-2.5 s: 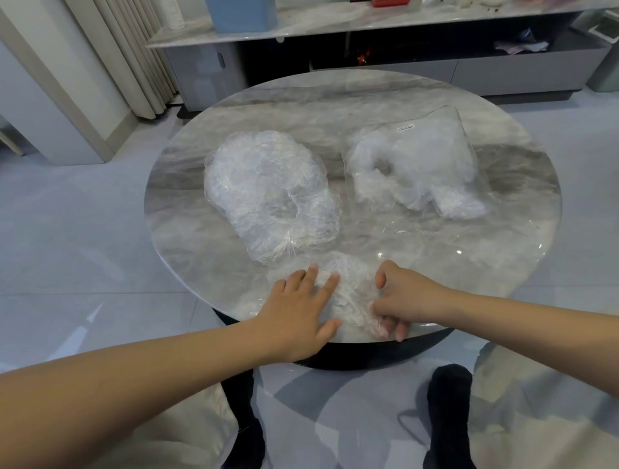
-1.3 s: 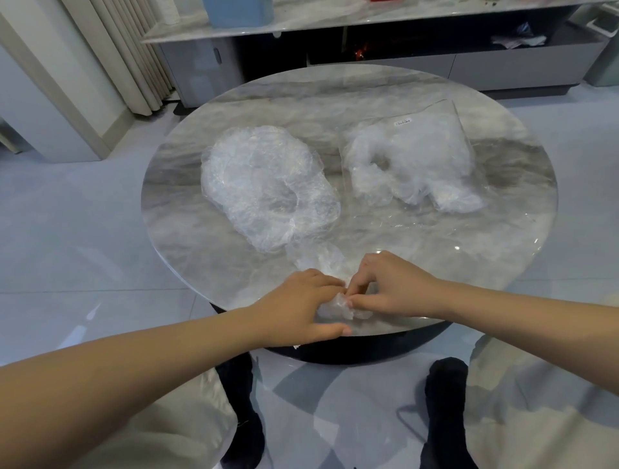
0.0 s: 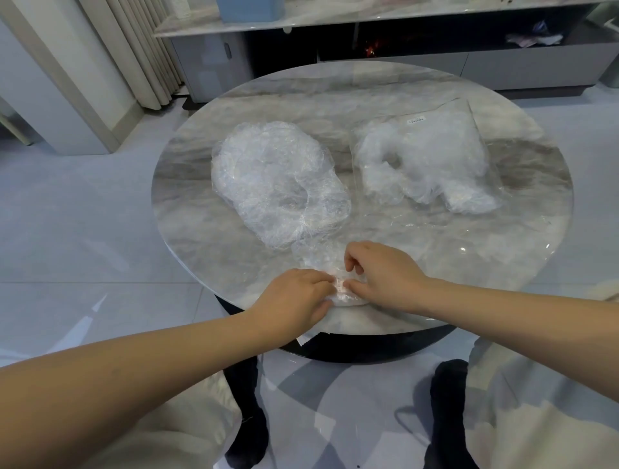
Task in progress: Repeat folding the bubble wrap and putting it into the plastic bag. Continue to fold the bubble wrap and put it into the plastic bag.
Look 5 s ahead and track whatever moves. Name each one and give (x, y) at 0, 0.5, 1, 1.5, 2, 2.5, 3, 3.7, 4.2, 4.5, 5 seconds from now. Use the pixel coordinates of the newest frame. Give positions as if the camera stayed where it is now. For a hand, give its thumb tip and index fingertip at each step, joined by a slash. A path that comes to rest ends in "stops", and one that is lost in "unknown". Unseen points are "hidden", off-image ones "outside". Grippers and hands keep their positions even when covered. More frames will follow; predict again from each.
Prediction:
clear bubble wrap piece: (336, 278) (336, 284) (346, 278) (339, 285) (335, 277) (363, 264) (431, 189) (429, 221) (404, 197) (378, 181) (364, 168)
clear plastic bag with label: (424, 162) (424, 162) (424, 162) (424, 162) (424, 162) (424, 162) (424, 162) (432, 148) (439, 142) (423, 147) (412, 144)
left hand: (331, 305)/(331, 301) (319, 272)/(323, 283) (334, 297)/(343, 260) (339, 319)/(337, 262) (326, 276)/(327, 254) (351, 250)/(347, 244) (372, 192)/(381, 186) (386, 220)/(386, 198) (393, 232)/(386, 183) (387, 243)/(380, 188) (375, 236)/(367, 190)
right hand: (341, 278)/(348, 269) (338, 281)/(351, 285) (334, 268)/(358, 271) (354, 298)/(338, 255) (343, 276)/(332, 259) (348, 250)/(348, 234) (434, 177)/(437, 183) (423, 199)/(437, 206) (405, 174)/(407, 187) (380, 175)/(392, 165) (360, 196)/(364, 169)

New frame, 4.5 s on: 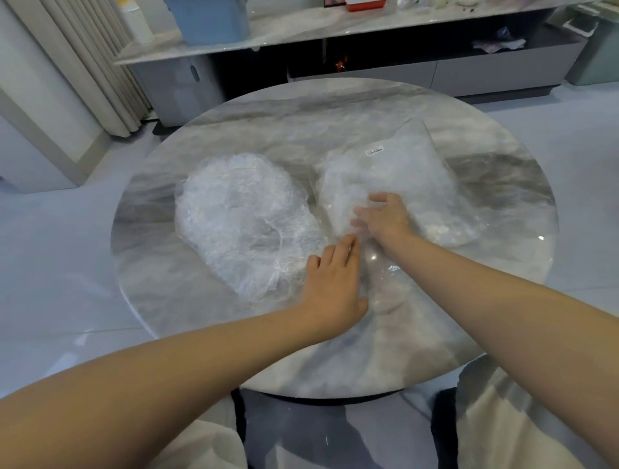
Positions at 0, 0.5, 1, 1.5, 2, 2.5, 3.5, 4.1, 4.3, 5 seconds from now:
clear bubble wrap piece: (354, 213) (339, 199) hidden hidden hidden hidden hidden hidden hidden hidden
clear bubble wrap piece: hidden hidden hidden hidden (266, 260) (261, 285) (314, 324) (316, 330) (316, 332) (310, 341)
clear plastic bag with label: (395, 190) (383, 192) (394, 209) stops
left hand: (368, 286)/(355, 226) (355, 281)/(342, 229) (348, 287)/(344, 255) (291, 307)/(292, 271) (275, 291)/(277, 260) (291, 316)/(304, 296) (272, 313)/(269, 324) (320, 368)/(318, 305) (315, 372)/(308, 303) (255, 335)/(291, 307)
right hand: (355, 208)/(367, 195) (338, 229)/(339, 199) (369, 275)/(350, 239) (343, 296)/(317, 270) (344, 267)/(323, 241) (326, 323)/(307, 269) (343, 302)/(360, 312) (329, 335)/(320, 298) (336, 341)/(320, 288) (342, 369)/(342, 357)

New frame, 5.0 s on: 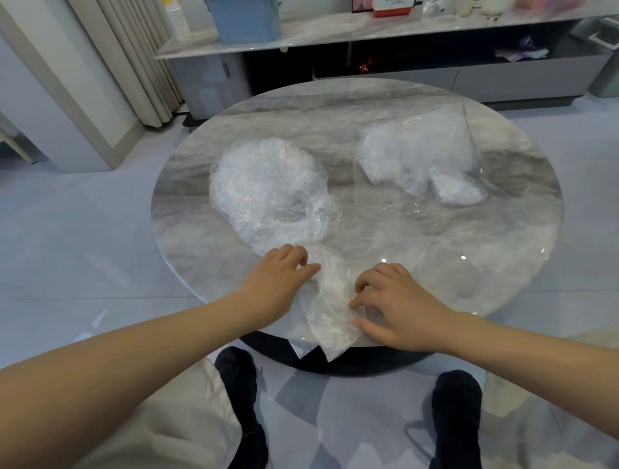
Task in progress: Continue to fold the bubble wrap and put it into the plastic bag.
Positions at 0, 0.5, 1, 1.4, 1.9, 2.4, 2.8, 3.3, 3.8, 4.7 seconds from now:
clear bubble wrap piece: (327, 298) (323, 293) (326, 286) (326, 282) (328, 279) (326, 281) (324, 280) (329, 283) (342, 280) (324, 288)
left hand: (277, 292)/(310, 270) (316, 341)/(344, 290) (331, 280)/(334, 301) (305, 263)/(306, 236) (325, 324)/(330, 273) (329, 322)/(334, 274) (313, 291)/(326, 271) (311, 273)/(316, 272) (332, 317)/(339, 273) (315, 297)/(307, 274)
right hand: (355, 319)/(355, 313) (349, 302)/(352, 306) (342, 277)/(346, 289) (337, 278)/(338, 270) (337, 276)/(336, 252) (338, 285)/(346, 273) (334, 302)/(336, 278) (339, 275)/(349, 279) (343, 273)/(343, 252) (343, 293)/(334, 271)

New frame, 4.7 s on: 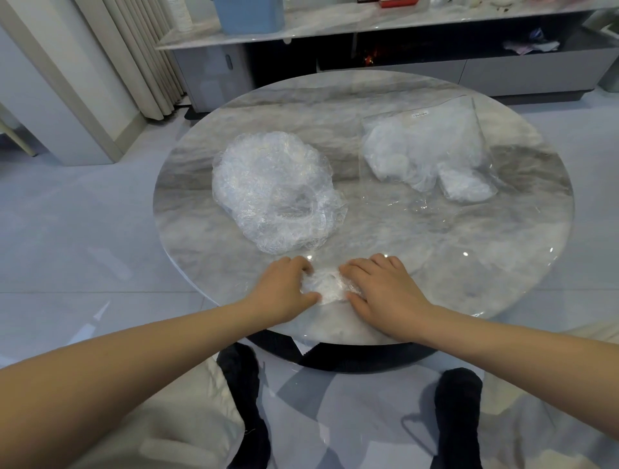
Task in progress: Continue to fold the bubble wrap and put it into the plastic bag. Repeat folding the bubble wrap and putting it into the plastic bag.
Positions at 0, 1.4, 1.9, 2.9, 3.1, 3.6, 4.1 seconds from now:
clear bubble wrap piece: (329, 285) (459, 193) (444, 218) (415, 196) (398, 193) (360, 181) (373, 161)
clear plastic bag with label: (428, 155) (436, 139) (433, 145) (434, 150) (432, 156) (405, 158) (408, 146)
left hand: (320, 294)/(312, 271) (388, 172)/(393, 169) (383, 194)/(370, 183) (403, 221)/(399, 189) (405, 238)/(400, 200) (378, 233)/(371, 195) (381, 213)/(368, 174)
right hand: (349, 290)/(340, 268) (442, 181)/(446, 187) (433, 210)/(448, 208) (401, 176)/(411, 179) (390, 181)/(413, 186) (365, 189)/(361, 179) (389, 214)/(384, 181)

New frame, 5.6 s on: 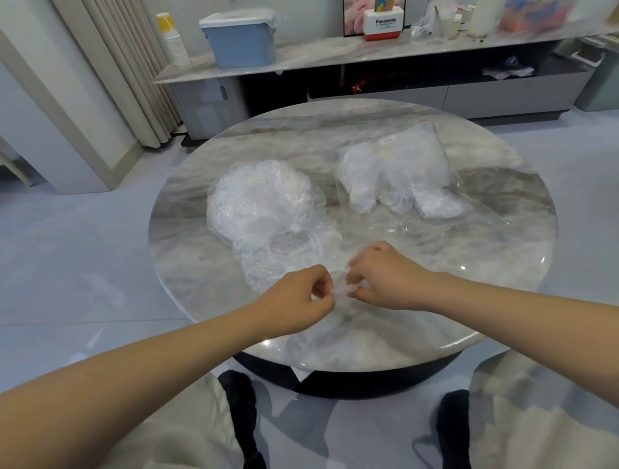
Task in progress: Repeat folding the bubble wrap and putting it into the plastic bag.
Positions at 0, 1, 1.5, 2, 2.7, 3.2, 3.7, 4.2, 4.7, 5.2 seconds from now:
clear bubble wrap piece: (324, 290) (342, 307) (356, 313) (373, 325) (370, 330) (371, 315) (366, 309) (365, 309) (362, 306) (364, 300)
left hand: (336, 295)/(333, 292) (310, 289)/(307, 288) (323, 309)/(328, 301) (357, 336)/(369, 298) (361, 339)/(380, 302) (361, 319)/(369, 271) (352, 343)/(360, 321) (350, 340)/(365, 313) (371, 320)/(356, 307) (352, 293)/(349, 290)
right hand: (341, 288)/(346, 288) (384, 305)/(377, 297) (388, 306)/(382, 300) (387, 328)/(374, 319) (385, 337)/(392, 338) (372, 299)/(375, 305) (362, 288)/(368, 293) (379, 333)/(374, 318) (369, 298)/(376, 306) (364, 295)/(370, 277)

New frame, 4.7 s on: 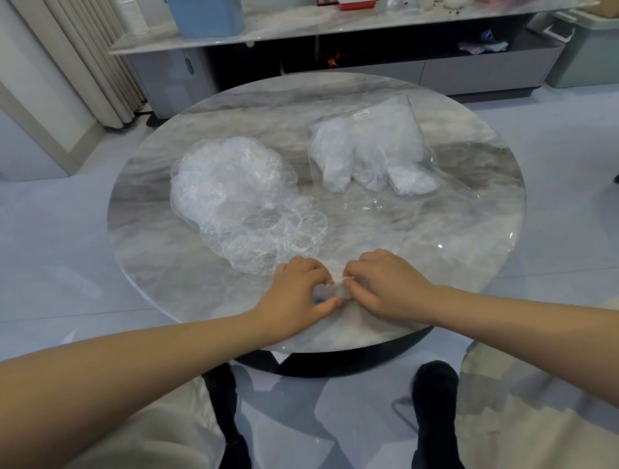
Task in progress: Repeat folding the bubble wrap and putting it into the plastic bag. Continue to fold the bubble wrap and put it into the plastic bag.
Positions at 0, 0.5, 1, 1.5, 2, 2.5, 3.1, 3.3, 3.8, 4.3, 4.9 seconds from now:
clear bubble wrap piece: (336, 285) (339, 279) (345, 288) (344, 290) (331, 284) (355, 264) (401, 190) (397, 190) (375, 195) (339, 162) (345, 162)
left hand: (345, 298)/(330, 286) (326, 273)/(323, 269) (340, 333)/(343, 275) (348, 334)/(345, 275) (332, 290)/(317, 262) (346, 263)/(340, 248) (347, 185)/(348, 177) (342, 188)/(340, 181) (345, 203)/(348, 164) (347, 205)/(344, 160) (343, 207)/(336, 166)
right hand: (343, 276)/(351, 284) (338, 274)/(344, 255) (350, 288)/(342, 274) (349, 290)/(338, 257) (343, 276)/(335, 258) (347, 256)/(345, 244) (402, 180)/(417, 179) (400, 188)/(399, 186) (380, 192)/(379, 181) (334, 157)/(337, 149) (344, 184)/(352, 153)

